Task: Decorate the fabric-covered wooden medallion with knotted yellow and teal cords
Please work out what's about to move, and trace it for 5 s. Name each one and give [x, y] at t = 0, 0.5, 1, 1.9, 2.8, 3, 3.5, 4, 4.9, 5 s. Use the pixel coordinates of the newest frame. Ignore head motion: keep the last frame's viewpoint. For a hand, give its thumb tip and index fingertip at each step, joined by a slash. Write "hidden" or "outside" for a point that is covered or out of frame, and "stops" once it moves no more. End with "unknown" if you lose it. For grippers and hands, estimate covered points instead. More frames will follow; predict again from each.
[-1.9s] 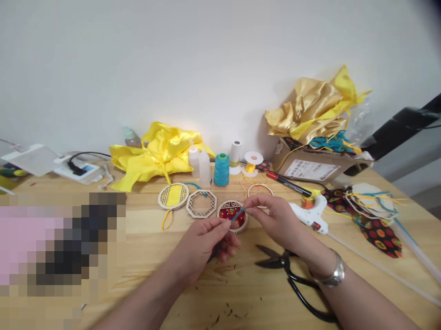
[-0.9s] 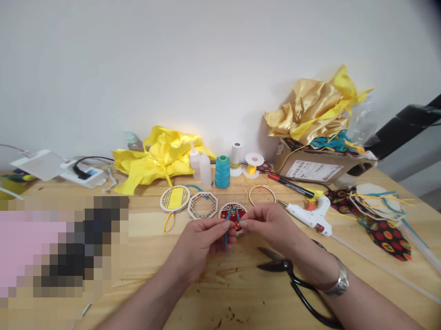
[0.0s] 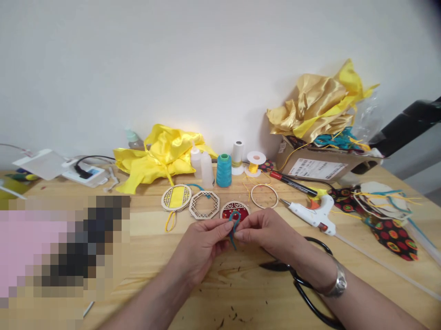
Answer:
short teal cord: [233, 215] [233, 218] [228, 207] [227, 210] [231, 217] [231, 217] [232, 217] [231, 213] [239, 216] [240, 211]
left hand: [237, 223]/[239, 224] [237, 223]/[237, 223] [228, 214]/[230, 216] [227, 217]/[231, 220] [233, 218]/[237, 214] [234, 219]/[237, 214] [232, 219]/[234, 213] [232, 219]/[233, 214] [218, 207]/[211, 198] [219, 207]/[218, 214]
right hand: [237, 237]/[240, 245] [235, 239]/[237, 246] [252, 209]/[259, 215] [242, 225]/[247, 230] [235, 236]/[232, 239] [236, 236]/[234, 240] [233, 240]/[235, 241] [234, 239]/[238, 223] [238, 232]/[250, 217] [240, 227]/[254, 215]

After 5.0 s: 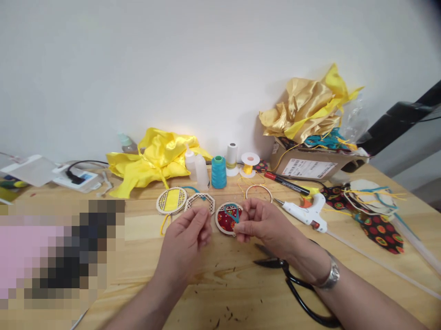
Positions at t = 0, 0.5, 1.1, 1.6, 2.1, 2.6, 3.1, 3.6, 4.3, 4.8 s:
short teal cord: [234, 213] [229, 217] [225, 219] [224, 219] [228, 217] [226, 223] [221, 234] [223, 228] [225, 226] [226, 230]
left hand: [213, 209]/[212, 216] [224, 216]/[228, 226] [229, 224]/[232, 228] [232, 225]/[236, 224] [227, 221]/[227, 224] [223, 216]/[227, 219] [206, 205]/[221, 219] [210, 212]/[215, 215] [219, 218]/[227, 217] [222, 218]/[226, 217]
right hand: [233, 228]/[247, 215] [229, 233]/[244, 220] [227, 242]/[240, 227] [227, 243]/[240, 228] [231, 230]/[248, 217] [230, 241]/[243, 226] [236, 254]/[244, 237] [236, 248]/[247, 229] [234, 246]/[243, 226] [231, 247]/[241, 229]

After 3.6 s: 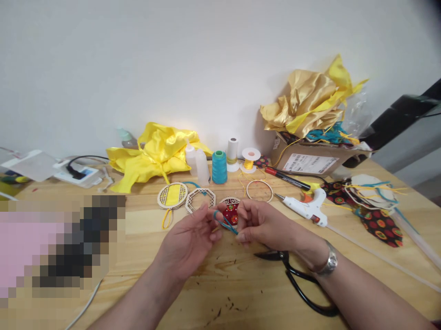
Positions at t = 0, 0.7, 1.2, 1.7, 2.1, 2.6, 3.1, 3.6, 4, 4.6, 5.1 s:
short teal cord: [224, 222] [226, 220] [226, 223] [217, 216] [215, 214] [215, 213] [227, 231] [230, 236] [231, 238] [232, 224] [230, 215]
left hand: [210, 206]/[215, 208] [220, 212]/[227, 211] [223, 211]/[227, 211] [209, 199]/[213, 199] [204, 197]/[208, 197] [204, 198]/[208, 198] [230, 223]/[234, 223] [234, 225]/[236, 228] [236, 227]/[239, 232] [235, 223]/[238, 212] [232, 218]/[231, 240]
right hand: [236, 241]/[247, 223] [235, 239]/[243, 220] [231, 240]/[241, 223] [233, 234]/[225, 229] [235, 231]/[231, 239] [232, 234]/[231, 238] [233, 224]/[223, 213] [235, 234]/[227, 227] [233, 233]/[233, 232] [234, 218]/[243, 223] [232, 220]/[235, 221]

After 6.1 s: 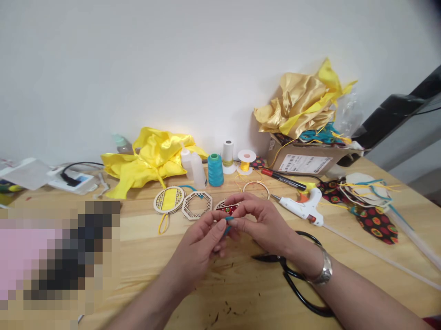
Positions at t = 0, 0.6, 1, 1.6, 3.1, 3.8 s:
short teal cord: [227, 225] [231, 234] [231, 237] [228, 239] [227, 234] [225, 228]
left hand: [228, 220]/[233, 220] [226, 220]/[236, 230] [231, 223]/[236, 233] [236, 230]/[237, 239] [225, 223]/[225, 223] [223, 217]/[227, 230]

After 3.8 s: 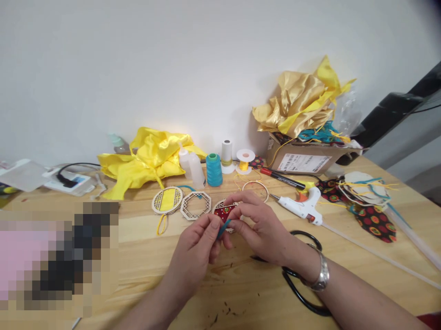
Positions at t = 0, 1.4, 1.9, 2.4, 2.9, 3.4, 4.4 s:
short teal cord: [223, 228] [227, 223] [229, 223] [225, 222] [221, 219] stops
left hand: [222, 218]/[226, 231] [227, 223]/[227, 236] [228, 225]/[228, 237] [227, 225]/[228, 238] [222, 221]/[224, 231] stops

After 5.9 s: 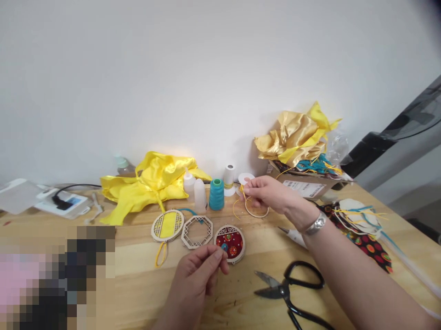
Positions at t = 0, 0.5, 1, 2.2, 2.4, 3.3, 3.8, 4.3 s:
short yellow cord: [245, 194] [260, 184] [280, 134] [223, 246] [224, 250] [228, 252] [230, 249] [231, 255]
right hand: [244, 191]/[244, 199] [260, 189]/[251, 182] [283, 129]/[281, 136] [232, 252]/[232, 258] [231, 257]/[229, 261] [232, 250]/[232, 250] [231, 249]/[232, 243] [230, 251]/[227, 245]

